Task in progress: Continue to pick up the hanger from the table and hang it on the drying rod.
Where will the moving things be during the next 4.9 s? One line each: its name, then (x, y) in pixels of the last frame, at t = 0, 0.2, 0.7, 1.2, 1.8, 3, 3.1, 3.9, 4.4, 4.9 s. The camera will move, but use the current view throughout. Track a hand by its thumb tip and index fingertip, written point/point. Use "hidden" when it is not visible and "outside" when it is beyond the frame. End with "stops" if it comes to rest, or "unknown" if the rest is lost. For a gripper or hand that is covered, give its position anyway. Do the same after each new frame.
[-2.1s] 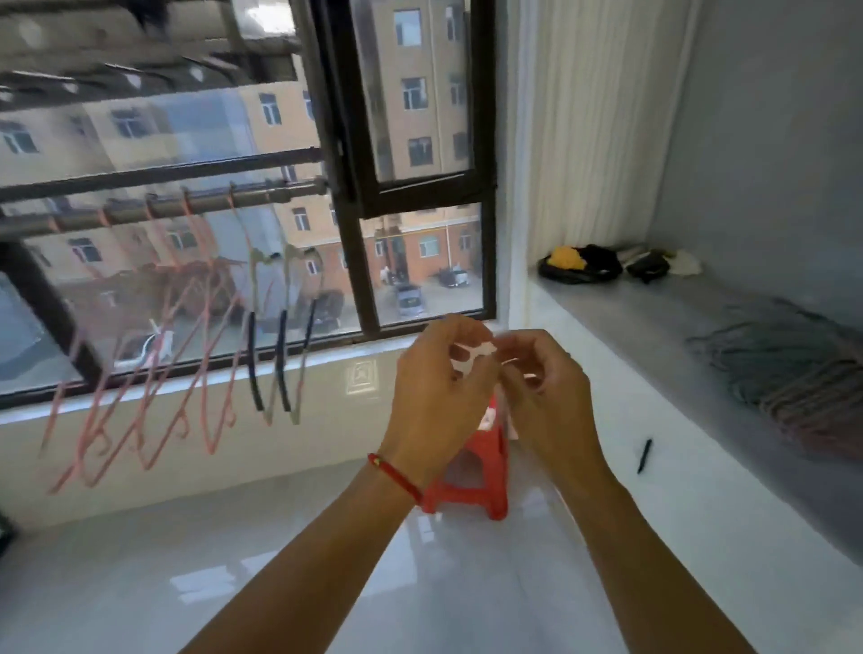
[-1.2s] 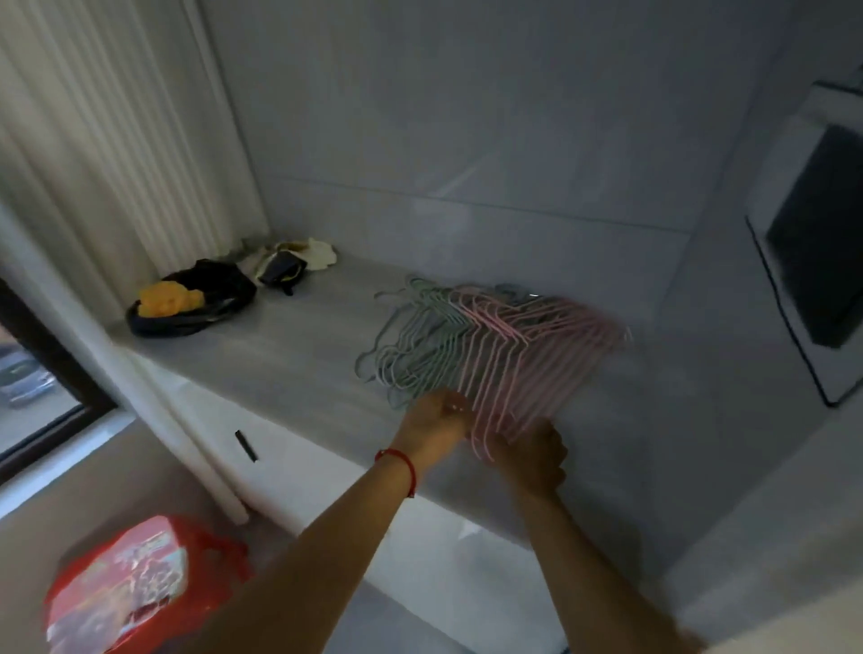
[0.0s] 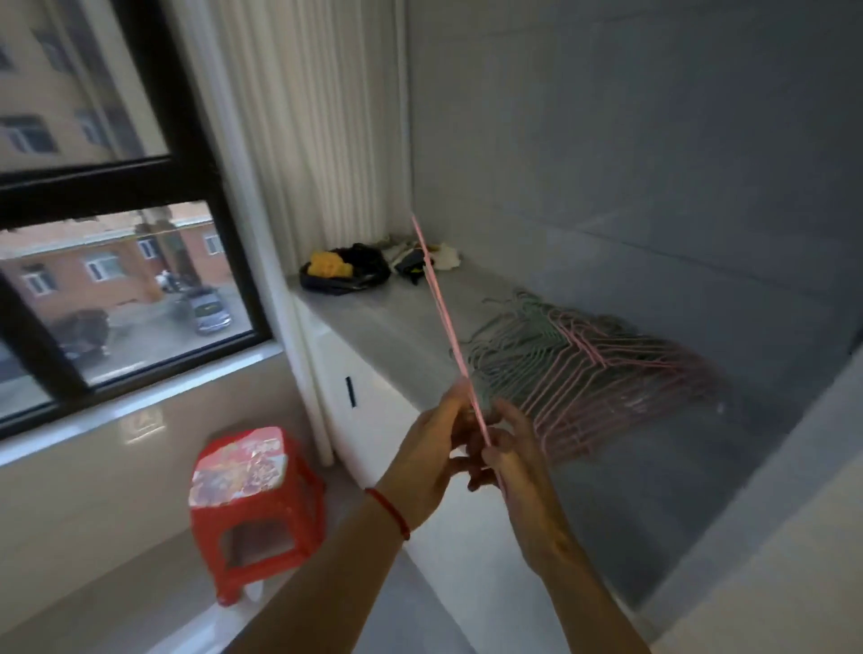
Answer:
pink wire hanger: (456, 344) (342, 428) outside hidden hidden hidden hidden hidden hidden hidden
left hand: (472, 386)/(505, 420) (396, 479)/(408, 497) outside unknown
right hand: (470, 445)/(479, 405) (393, 528)/(388, 488) outside unknown

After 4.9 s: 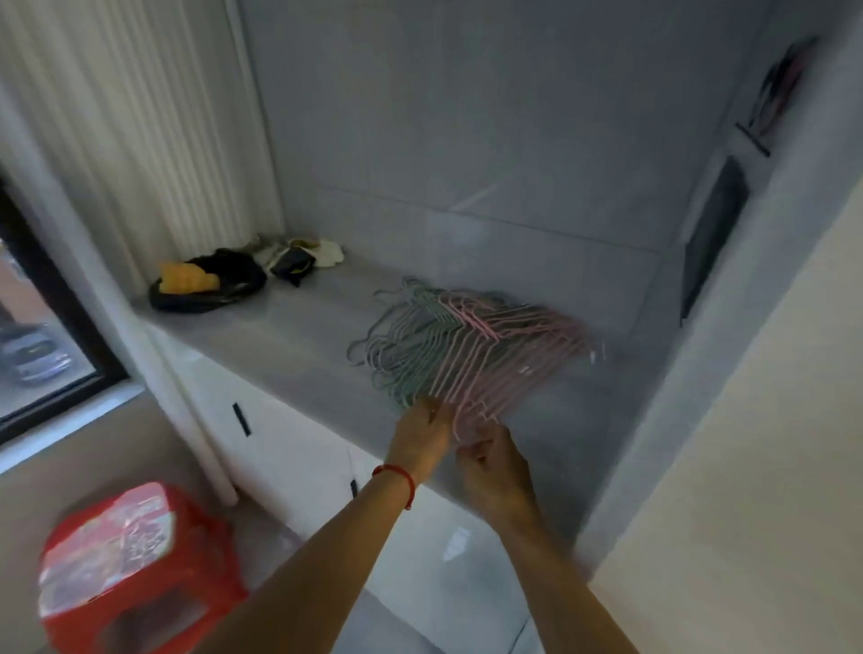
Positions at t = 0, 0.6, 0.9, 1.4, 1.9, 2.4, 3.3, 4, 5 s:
pink wire hanger: hidden (513, 353) (527, 361) (267, 468) outside hidden hidden hidden hidden
left hand: (448, 401)/(451, 414) (438, 417)/(439, 388) (456, 387)/(455, 376) (372, 524)/(381, 528) outside unknown
right hand: (464, 444)/(471, 431) (450, 411)/(524, 403) (470, 424)/(534, 423) (359, 582)/(351, 521) unknown

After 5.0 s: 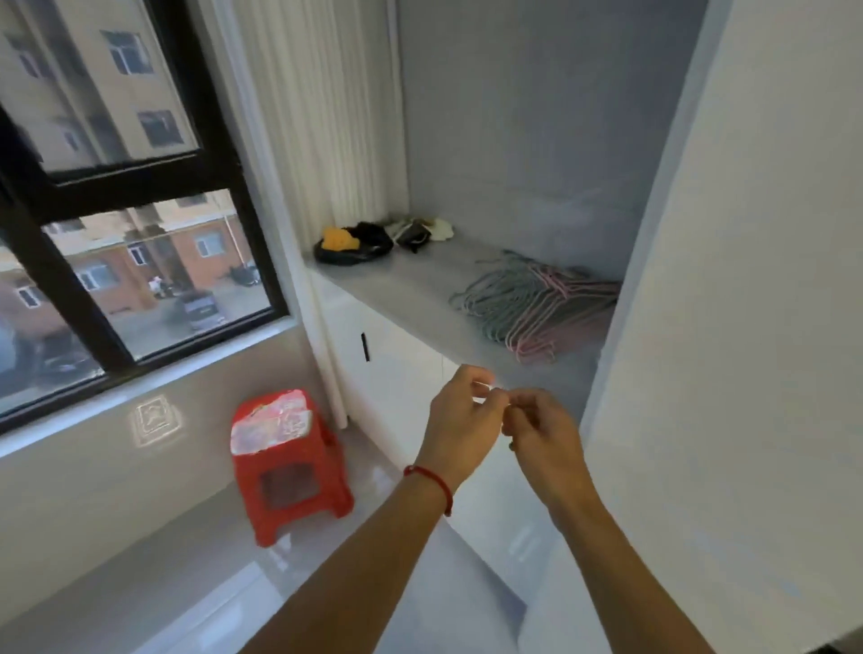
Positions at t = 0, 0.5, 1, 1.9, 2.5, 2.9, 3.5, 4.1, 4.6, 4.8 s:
pink wire hanger: hidden hidden (575, 311) (359, 356) outside hidden hidden hidden outside outside
left hand: (497, 388)/(498, 375) (502, 357)/(503, 349) (495, 373)/(498, 361) (377, 391)/(395, 404) outside unknown
right hand: (511, 409)/(502, 398) (506, 365)/(523, 367) (517, 349)/(578, 350) (379, 450)/(369, 428) outside unknown

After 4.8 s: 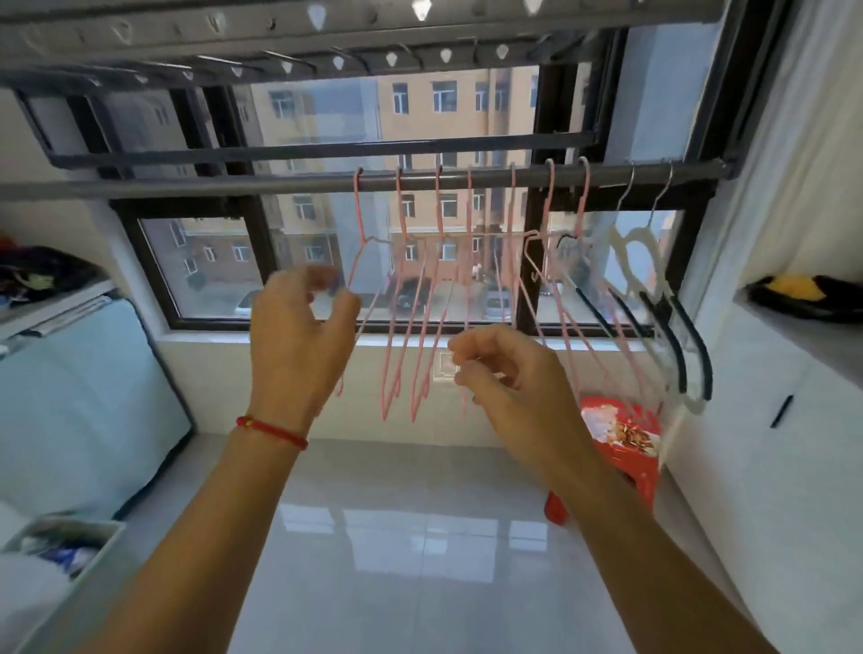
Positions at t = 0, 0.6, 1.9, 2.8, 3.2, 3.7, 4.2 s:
pink wire hanger: hidden hidden outside outside (793, 536) outside (246, 527)
left hand: (349, 283)/(339, 272) outside outside outside (831, 534)/(790, 566) outside (259, 522)/(251, 588)
right hand: (461, 358)/(451, 349) outside outside outside outside (611, 649)/(594, 637) (425, 484)/(407, 458)

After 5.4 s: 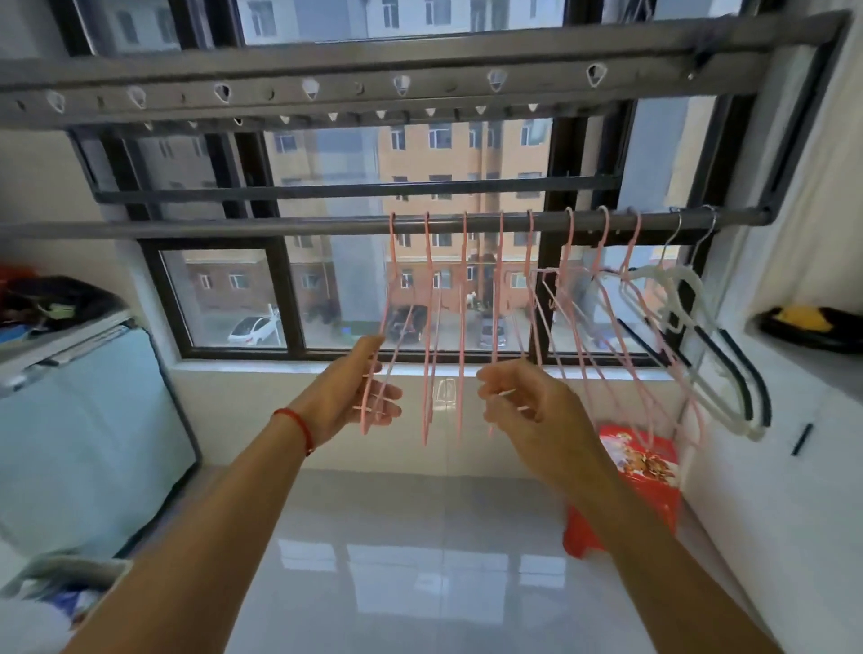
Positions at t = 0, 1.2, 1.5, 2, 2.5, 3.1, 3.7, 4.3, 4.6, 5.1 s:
pink wire hanger: hidden hidden outside outside outside outside outside (300, 434) (341, 320) (353, 336)
left hand: (383, 335)/(390, 368) outside outside outside outside outside outside (302, 444)/(307, 482) (339, 316)/(345, 361) (354, 330)/(365, 368)
right hand: (490, 395)/(479, 379) outside outside outside outside outside outside/(601, 653) (415, 441)/(402, 415) (415, 363)/(402, 340) (407, 349)/(399, 329)

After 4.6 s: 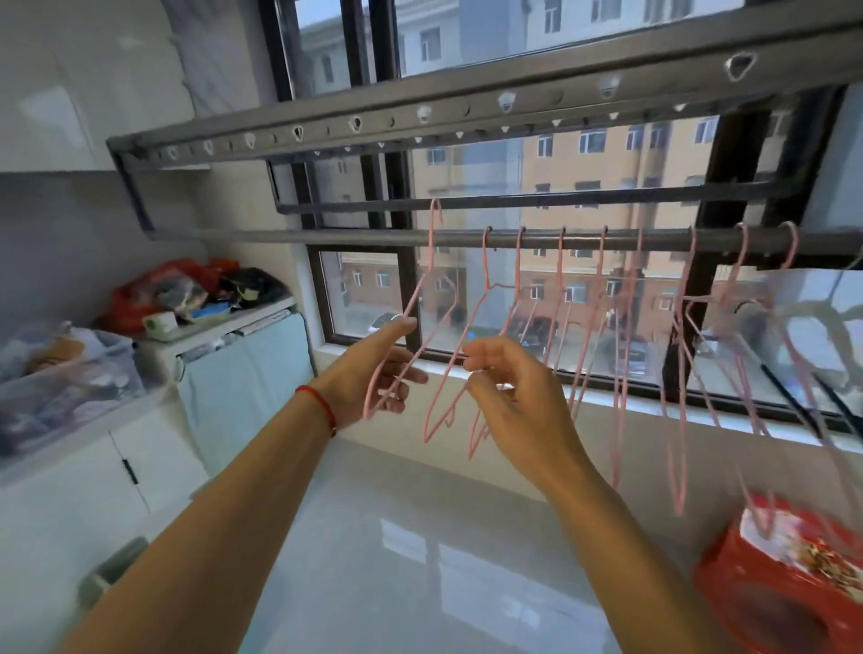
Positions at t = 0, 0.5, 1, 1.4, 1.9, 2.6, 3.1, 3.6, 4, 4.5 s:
pink wire hanger: (418, 324) (437, 341) (453, 338) stops
left hand: (416, 320)/(422, 361) (434, 334)/(445, 371) (425, 323)/(429, 312) outside unknown
right hand: (473, 373)/(464, 349) (476, 359)/(470, 339) (544, 393)/(531, 371) outside unknown

